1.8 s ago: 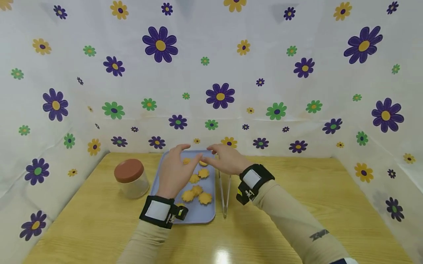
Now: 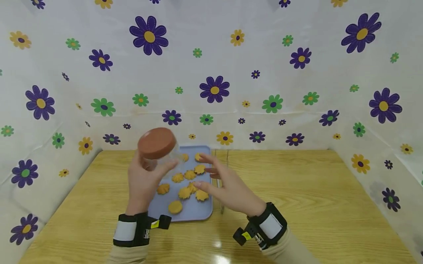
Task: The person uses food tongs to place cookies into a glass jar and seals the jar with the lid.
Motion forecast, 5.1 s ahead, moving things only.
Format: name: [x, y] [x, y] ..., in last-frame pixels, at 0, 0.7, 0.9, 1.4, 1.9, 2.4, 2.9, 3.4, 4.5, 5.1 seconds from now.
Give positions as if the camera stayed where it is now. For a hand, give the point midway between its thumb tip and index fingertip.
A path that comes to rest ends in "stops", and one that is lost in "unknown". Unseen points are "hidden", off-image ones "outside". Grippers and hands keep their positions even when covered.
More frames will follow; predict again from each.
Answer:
clear glass jar: [162, 158] [241, 191] [249, 205] [249, 214] stops
reddish-brown jar lid: [157, 142] [245, 173] [250, 192] [250, 203] [251, 203] [249, 204] [249, 208] [250, 205] [250, 204] [251, 200]
left hand: [163, 150] [240, 179] [244, 194] [245, 204] stops
right hand: [192, 165] [232, 172] [235, 187] [236, 199] [236, 200] [239, 207] [237, 207] [234, 196] [237, 198] [239, 199]

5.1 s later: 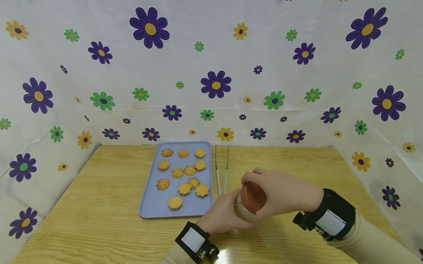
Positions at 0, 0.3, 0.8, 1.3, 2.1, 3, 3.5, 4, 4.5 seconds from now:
reddish-brown jar lid: [253, 197] [279, 182] [294, 201] stops
metal food tongs: [222, 177] [222, 177] [222, 177] [222, 177] [222, 177] [223, 175] [230, 163] [246, 142] [254, 104]
left hand: [246, 203] [245, 205] [245, 207] [245, 206] [233, 188] [213, 171] [221, 163] [233, 149] [237, 176]
right hand: [240, 196] [263, 176] [281, 191] [267, 194] [243, 200] [243, 200] [250, 179] [230, 153] [234, 123]

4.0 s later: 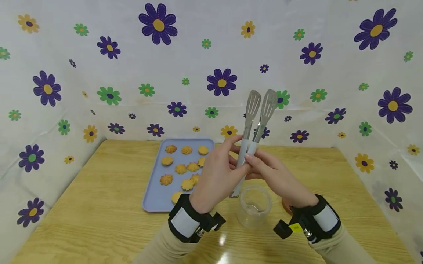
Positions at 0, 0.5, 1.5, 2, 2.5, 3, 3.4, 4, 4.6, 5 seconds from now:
metal food tongs: [251, 139] [261, 102] [222, 153] [223, 153] [263, 111] [305, 190] [298, 197] [264, 157] [226, 174] [225, 178]
flower-shaped cookie: [202, 162] [202, 162] [202, 162] [202, 160] [221, 106] [259, 184] [256, 195] hidden hidden hidden
left hand: [238, 147] [241, 173] [246, 197] stops
right hand: [235, 150] [239, 121] [217, 154] [218, 154] [265, 118] [305, 188] [293, 198] [261, 158] [223, 174] [222, 179]

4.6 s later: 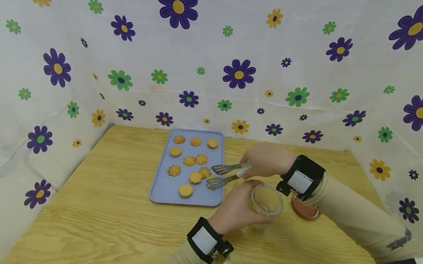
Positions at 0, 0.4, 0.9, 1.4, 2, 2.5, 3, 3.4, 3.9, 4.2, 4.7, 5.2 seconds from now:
metal food tongs: [238, 171] [237, 175] [255, 148] [340, 150] [313, 198] [308, 199] [306, 184] [256, 166] [220, 168] [218, 170] [218, 166] [262, 146]
flower-shaped cookie: [213, 183] [213, 183] [221, 148] [277, 138] [270, 196] [266, 201] [266, 204] stops
flower-shaped cookie: [196, 177] [196, 177] [196, 177] [196, 177] [196, 177] [196, 177] [196, 177] [196, 177] [196, 177] [195, 175] [197, 170] [222, 143]
right hand: [235, 170] [234, 176] [256, 151] [336, 151] [311, 198] [303, 198] [305, 184] [257, 166] [220, 169] [217, 170] [222, 165] [264, 148]

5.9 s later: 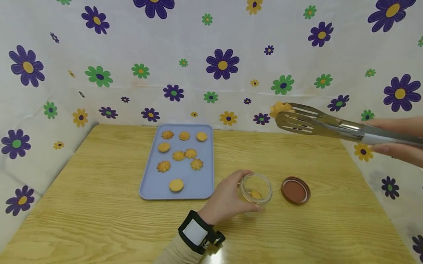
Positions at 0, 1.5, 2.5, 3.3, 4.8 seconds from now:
metal food tongs: [354, 132] [288, 153] [197, 165] [196, 173] [303, 187]
flower-shaped cookie: [280, 110] [255, 194] hidden hidden hidden
round cookie: [176, 185] [176, 185] [176, 185] [174, 185] [257, 187]
right hand: [348, 136] [285, 154] [200, 166] [199, 172] [302, 185]

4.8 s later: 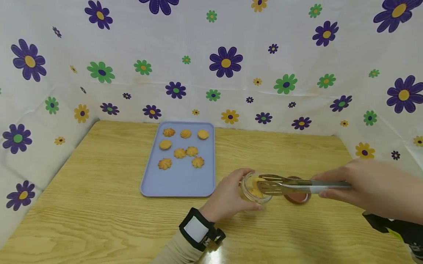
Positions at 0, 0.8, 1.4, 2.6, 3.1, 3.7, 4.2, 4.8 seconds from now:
metal food tongs: [305, 186] [298, 187] [293, 164] [217, 153] [214, 154] [223, 145] [275, 144] [306, 183]
ridged flower-shaped cookie: [198, 162] [198, 162] [198, 162] [198, 162] [196, 159] [199, 148] [224, 161] [258, 179]
right hand: [304, 185] [297, 185] [291, 165] [219, 158] [215, 157] [223, 146] [273, 145] [302, 182]

